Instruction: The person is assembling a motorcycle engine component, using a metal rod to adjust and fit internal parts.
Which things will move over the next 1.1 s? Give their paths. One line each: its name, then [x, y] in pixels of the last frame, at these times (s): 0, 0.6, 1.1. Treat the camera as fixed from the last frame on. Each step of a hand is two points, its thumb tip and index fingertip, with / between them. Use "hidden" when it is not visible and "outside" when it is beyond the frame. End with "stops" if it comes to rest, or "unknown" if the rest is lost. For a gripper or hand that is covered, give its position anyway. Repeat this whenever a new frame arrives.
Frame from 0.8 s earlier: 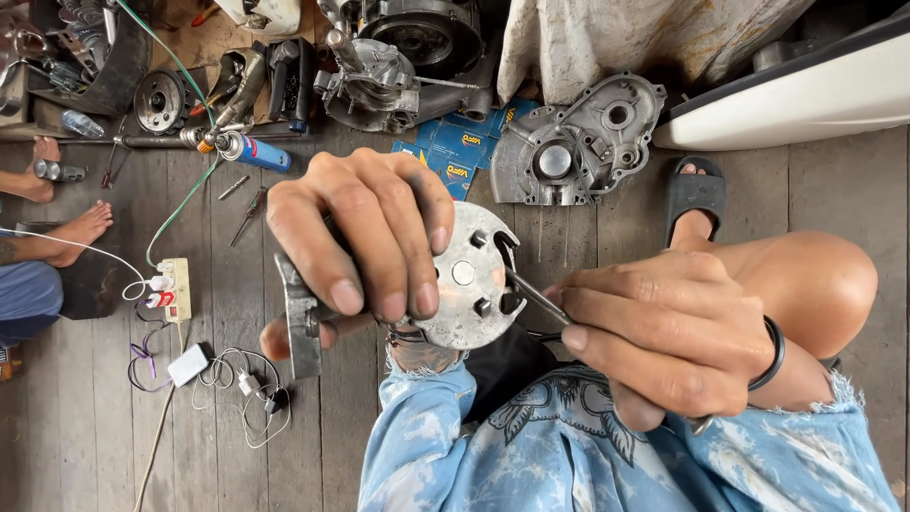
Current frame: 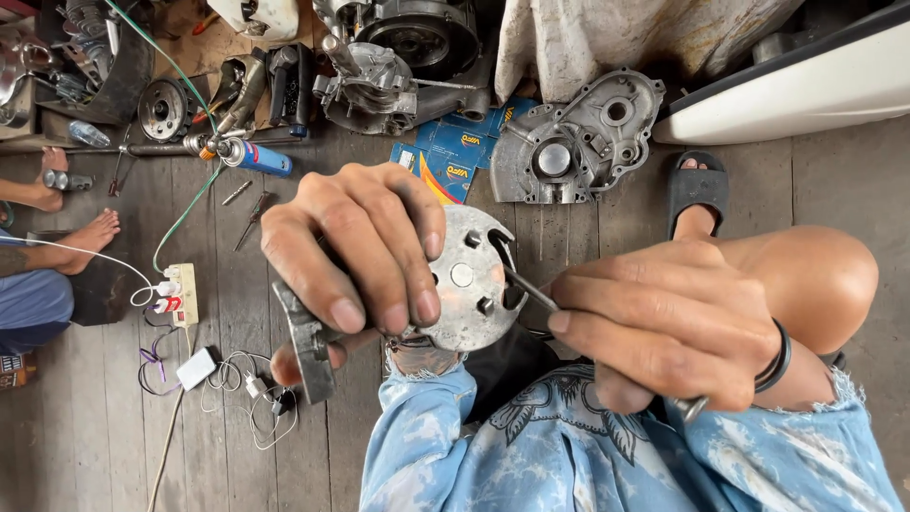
metal engine component with notched disc and bracket: [444, 284] [425, 315] [502, 132]
thin metal rod: [552, 307] [623, 303] [685, 43]
left hand: [296, 381]/[349, 323] [265, 397]/[334, 369] [517, 155]/[523, 127]
right hand: [619, 389]/[569, 317] [755, 391]/[691, 333] [666, 19]/[652, 60]

